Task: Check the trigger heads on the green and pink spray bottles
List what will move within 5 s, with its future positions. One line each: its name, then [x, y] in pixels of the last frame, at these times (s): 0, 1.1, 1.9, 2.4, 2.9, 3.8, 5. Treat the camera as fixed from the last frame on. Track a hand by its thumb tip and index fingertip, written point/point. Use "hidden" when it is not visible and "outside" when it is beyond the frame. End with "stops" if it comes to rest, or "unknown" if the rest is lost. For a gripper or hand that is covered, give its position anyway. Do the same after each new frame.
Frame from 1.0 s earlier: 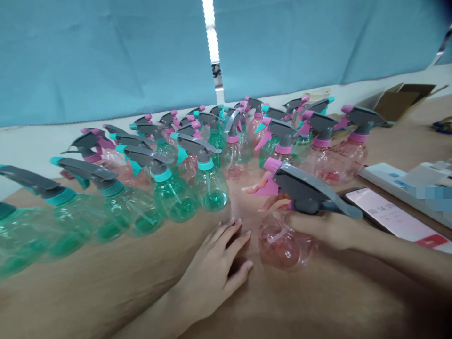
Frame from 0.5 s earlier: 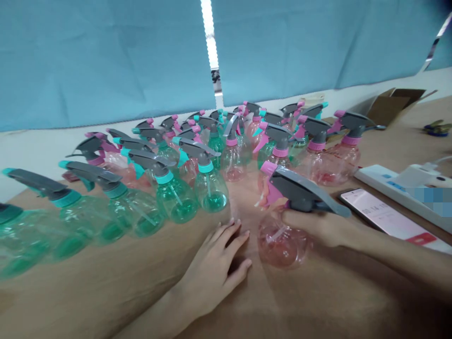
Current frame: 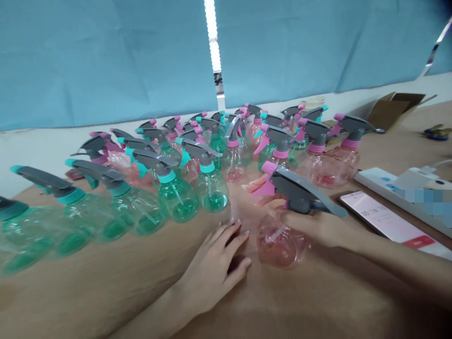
pink spray bottle with grey trigger head: hidden [285, 218] [244, 174] stops
pink spray bottle with grey trigger head: [280, 156] [280, 156] [280, 156] [280, 156] [279, 164] [320, 250] [319, 210]
left hand: [247, 261]/[250, 235] [248, 259]/[248, 234] [242, 257]/[246, 235] [242, 256]/[246, 236] [240, 251]/[248, 234] [300, 281]/[277, 218] [253, 247]/[258, 224]

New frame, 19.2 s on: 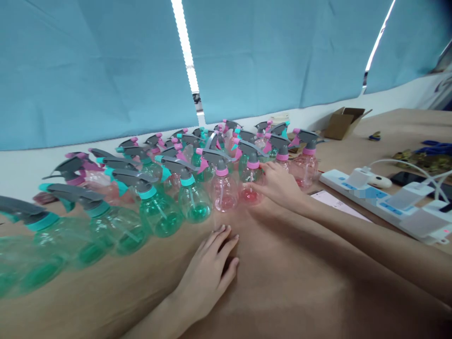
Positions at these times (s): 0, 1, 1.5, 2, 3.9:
pink spray bottle with grey trigger head: [281, 159] [283, 168] [299, 217] [269, 230] [252, 222]
left hand: [234, 260]/[240, 240] [270, 256]/[282, 239] [292, 262]/[271, 212] [282, 269]/[259, 216] [239, 271]/[237, 235]
right hand: [247, 182]/[254, 167] [277, 174]/[286, 163] [297, 234]/[303, 204] [263, 233]/[253, 203] [250, 210]/[251, 216]

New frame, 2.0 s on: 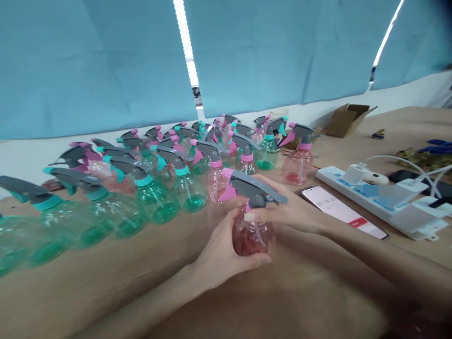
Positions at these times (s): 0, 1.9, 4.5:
pink spray bottle with grey trigger head: [253, 218] [239, 210] [239, 206]
left hand: [266, 256]/[249, 207] [227, 258]/[228, 225] [227, 257]/[228, 228]
right hand: [247, 220]/[240, 192] [239, 200]/[240, 206] [235, 197]/[235, 201]

